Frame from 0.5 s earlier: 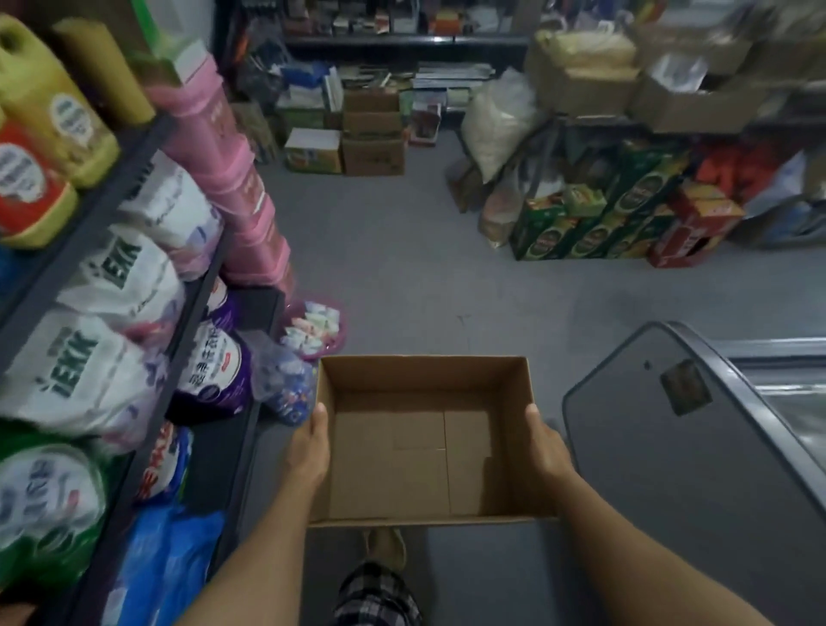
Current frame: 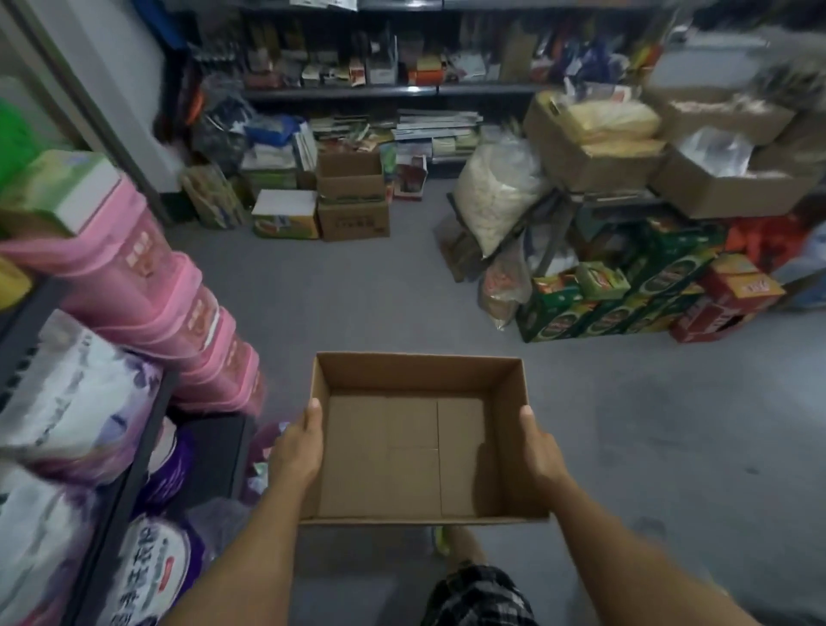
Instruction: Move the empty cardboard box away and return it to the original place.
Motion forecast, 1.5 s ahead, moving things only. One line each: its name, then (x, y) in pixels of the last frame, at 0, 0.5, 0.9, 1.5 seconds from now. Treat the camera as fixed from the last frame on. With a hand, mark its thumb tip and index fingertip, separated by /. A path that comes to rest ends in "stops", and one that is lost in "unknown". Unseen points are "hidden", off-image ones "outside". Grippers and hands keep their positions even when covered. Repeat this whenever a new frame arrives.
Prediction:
empty brown cardboard box: (421, 439) (401, 221) (349, 138) (342, 112)
left hand: (312, 400)/(311, 413) (328, 199)/(330, 224) (291, 117)/(287, 137) (301, 100)/(301, 118)
right hand: (526, 408)/(520, 423) (462, 192)/(461, 217) (399, 117)/(400, 143) (379, 100)/(383, 117)

